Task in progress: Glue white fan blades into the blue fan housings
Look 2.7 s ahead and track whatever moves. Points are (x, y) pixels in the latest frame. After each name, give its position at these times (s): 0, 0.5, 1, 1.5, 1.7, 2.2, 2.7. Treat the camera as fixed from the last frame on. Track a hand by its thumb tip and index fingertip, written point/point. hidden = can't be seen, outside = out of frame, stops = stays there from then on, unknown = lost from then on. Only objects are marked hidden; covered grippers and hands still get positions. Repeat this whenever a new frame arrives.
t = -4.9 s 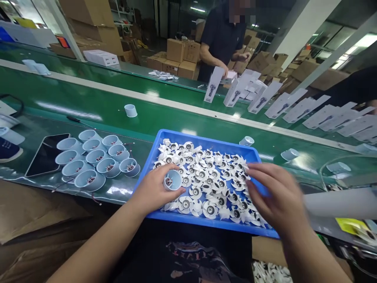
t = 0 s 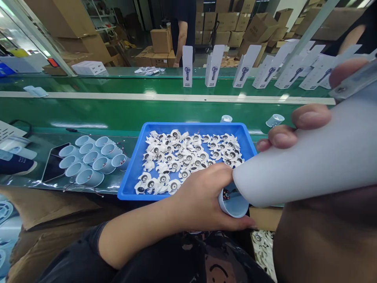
light blue fan housing: (233, 201) (147, 160) (150, 165) (151, 167) (151, 166) (171, 186) (174, 197)
white fan blade: hidden hidden hidden (244, 171) (245, 171) (205, 179) (193, 190)
left hand: (258, 231)/(244, 190) (165, 164)/(158, 154) (170, 173)/(165, 158) (170, 175)/(165, 159) (169, 174)/(164, 156) (186, 203)/(189, 173) (188, 198)/(194, 179)

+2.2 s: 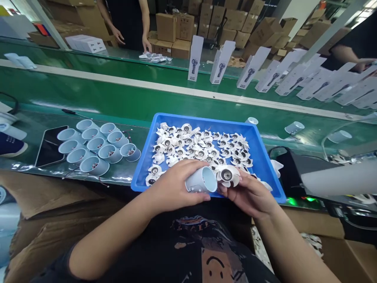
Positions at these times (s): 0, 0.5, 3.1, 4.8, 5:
white glue dispenser: (342, 180) (342, 180) outside hidden (341, 176)
light blue fan housing: (201, 180) (206, 190) (237, 116) stops
light blue fan housing: (130, 152) (130, 152) (214, 168) (179, 158) (180, 159)
white fan blade: (227, 175) (217, 185) hidden hidden hidden
left hand: (208, 198)/(211, 168) (210, 193)/(219, 174) (213, 180)/(211, 153) (192, 164)/(183, 149) (191, 167)/(185, 150)
right hand: (231, 176)/(223, 176) (212, 186)/(209, 185) outside/(339, 135) unknown

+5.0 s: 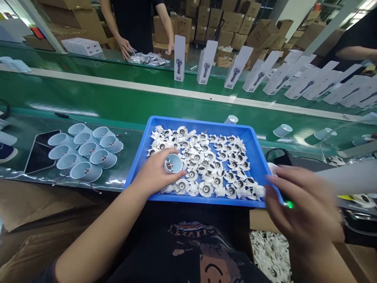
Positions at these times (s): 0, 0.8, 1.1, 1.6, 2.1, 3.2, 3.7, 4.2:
white glue dispenser: (350, 176) (350, 176) (350, 176) (350, 176) hidden hidden hidden outside
light blue fan housing: (173, 164) (167, 174) (162, 167) (182, 193) (212, 194) (227, 121) stops
light blue fan housing: (111, 143) (111, 143) (111, 143) (111, 143) (111, 143) hidden (106, 145) (130, 96)
white fan blade: hidden hidden (237, 167) (211, 181) (216, 186) hidden hidden hidden
left hand: (185, 172)/(179, 154) (187, 185)/(185, 164) (181, 179)/(181, 153) (202, 206)/(200, 171) (210, 191)/(214, 170) (174, 117)/(173, 112) (113, 151)/(117, 137) (139, 102)/(117, 82)
right hand: (257, 183)/(246, 173) (242, 173)/(244, 171) (229, 167)/(232, 166) (214, 185)/(210, 177) (217, 190)/(210, 189) unknown

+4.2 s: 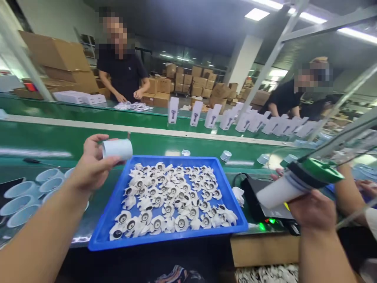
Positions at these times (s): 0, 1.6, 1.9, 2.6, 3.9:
white glue dispenser: (292, 186) hidden (273, 192) hidden hidden
light blue fan housing: (117, 149) (155, 201) (156, 204) (156, 209) (159, 221)
white fan blade: hidden hidden hidden (197, 222) (170, 216)
left hand: (123, 152)/(108, 138) (167, 210)/(164, 190) (166, 213)/(164, 192) (167, 220)/(166, 197) (173, 229)/(170, 201)

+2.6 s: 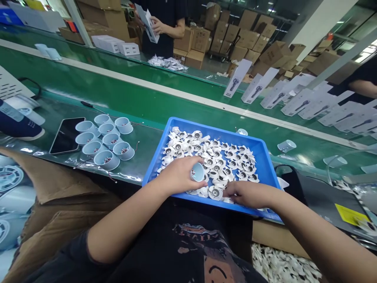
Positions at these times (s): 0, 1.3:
light blue fan housing: (197, 172) (210, 185)
white fan blade: (229, 193) (222, 184)
left hand: (206, 184)/(204, 164) (219, 195)/(220, 170)
right hand: (232, 199)/(223, 202) (224, 193)/(217, 188)

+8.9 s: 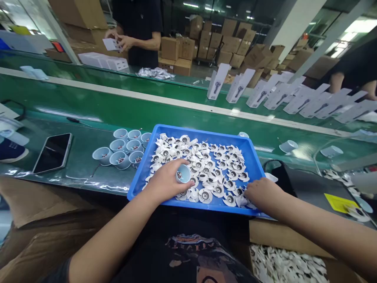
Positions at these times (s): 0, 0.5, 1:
light blue fan housing: (183, 174) (193, 183) (197, 195)
white fan blade: (247, 194) (229, 180) (209, 195)
left hand: (192, 181)/(188, 165) (200, 197)/(196, 167) (208, 206)/(211, 182)
right hand: (254, 197)/(252, 200) (232, 179)/(222, 175) (212, 199)/(206, 193)

